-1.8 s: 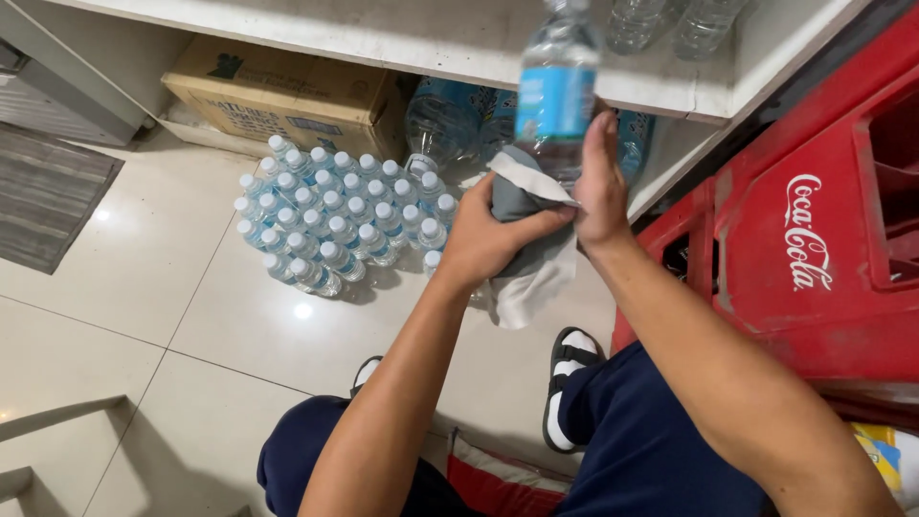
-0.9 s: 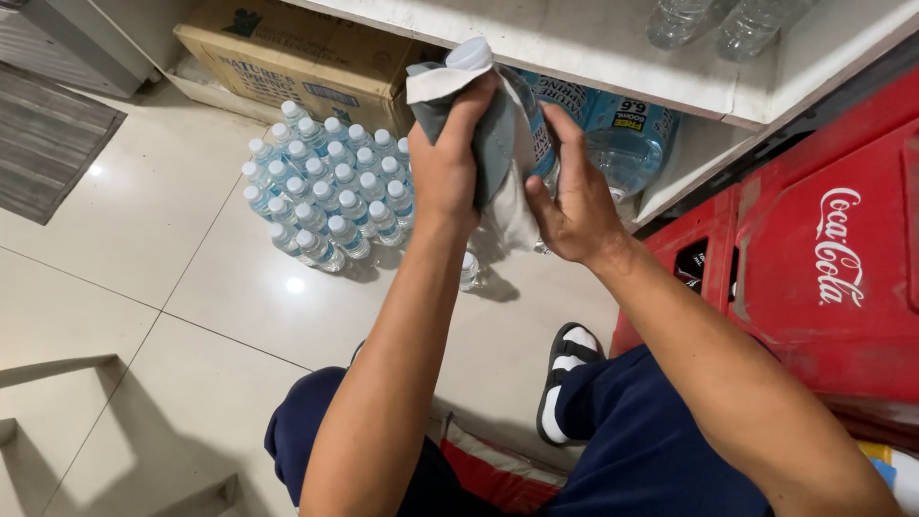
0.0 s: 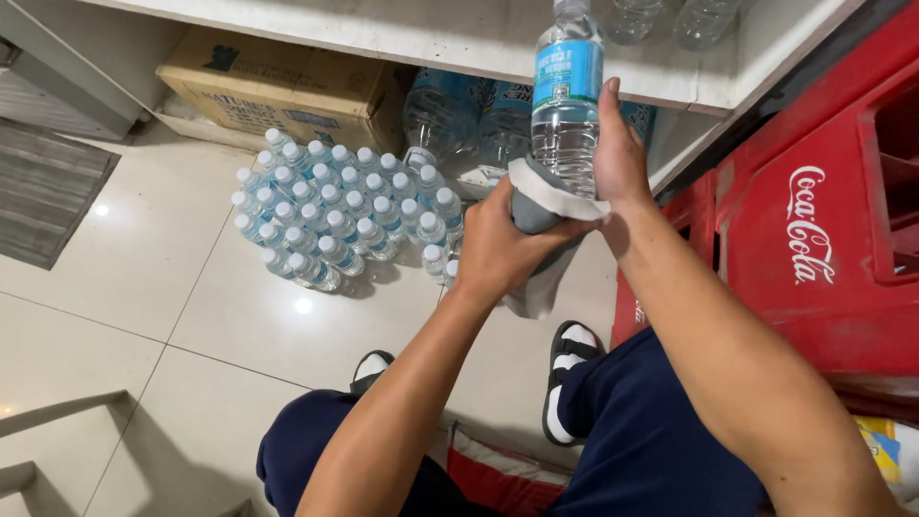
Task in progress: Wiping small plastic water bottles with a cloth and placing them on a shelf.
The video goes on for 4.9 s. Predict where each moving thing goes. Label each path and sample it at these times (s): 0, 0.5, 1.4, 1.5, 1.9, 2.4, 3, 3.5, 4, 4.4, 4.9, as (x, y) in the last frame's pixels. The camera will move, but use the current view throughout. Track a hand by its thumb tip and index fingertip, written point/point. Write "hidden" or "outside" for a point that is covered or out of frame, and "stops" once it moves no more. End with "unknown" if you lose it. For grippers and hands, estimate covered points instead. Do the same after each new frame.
small water bottle with blue label: (566, 109) (571, 109) (476, 180) (479, 170) (542, 122) (580, 112) (497, 146) (477, 186) (502, 170) (547, 140) (565, 117)
gray and white cloth: (546, 227) (541, 233) (440, 159) (444, 158) (527, 217) (547, 227) (499, 206) (445, 165) (495, 199) (545, 251) (536, 228)
left hand: (583, 226)/(546, 182) (574, 240)/(550, 185) (428, 117)/(429, 108) (436, 117)/(437, 109) (554, 202)/(520, 170) (557, 248)/(541, 166) (508, 163)/(496, 142) (426, 116)/(435, 106) (494, 160)/(490, 152) (582, 261)/(536, 199) (541, 251)/(526, 168)
right hand: (615, 83)/(563, 98) (632, 90)/(552, 88) (488, 185)/(476, 150) (500, 168)/(486, 149) (586, 99)/(534, 115) (642, 75)/(575, 87) (540, 139)/(517, 105) (487, 188)/(480, 134) (527, 134)/(506, 145) (608, 87)/(566, 102) (618, 80)/(552, 96)

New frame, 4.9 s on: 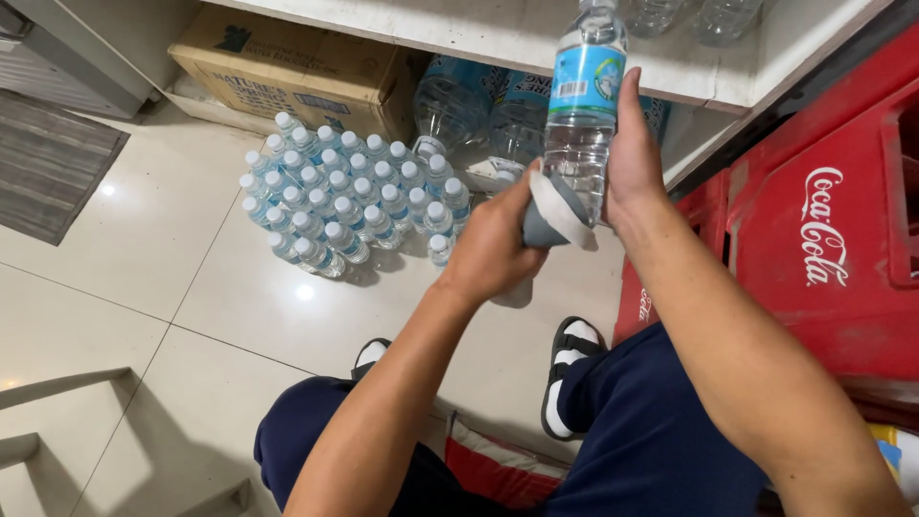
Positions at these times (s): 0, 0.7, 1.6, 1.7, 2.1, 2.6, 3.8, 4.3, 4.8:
small water bottle with blue label: (583, 108) (484, 176) (571, 117) (576, 112) (599, 97) (567, 103) (546, 115) (579, 100) (512, 128)
gray and white cloth: (549, 221) (456, 160) (543, 224) (554, 227) (550, 213) (538, 229) (528, 207) (556, 214) (519, 216)
left hand: (553, 245)/(541, 159) (455, 112)/(454, 99) (585, 221)/(544, 180) (594, 236)/(550, 179) (573, 233)/(558, 176) (568, 219)/(555, 179) (545, 184)/(531, 162) (575, 237)/(552, 179) (541, 181)/(535, 161)
right hand: (641, 71)/(570, 87) (494, 201)/(497, 122) (615, 85)/(569, 103) (627, 78)/(575, 94) (624, 65)/(583, 70) (620, 100)/(576, 84) (577, 106)/(540, 114) (631, 75)/(571, 90) (571, 118)/(537, 96)

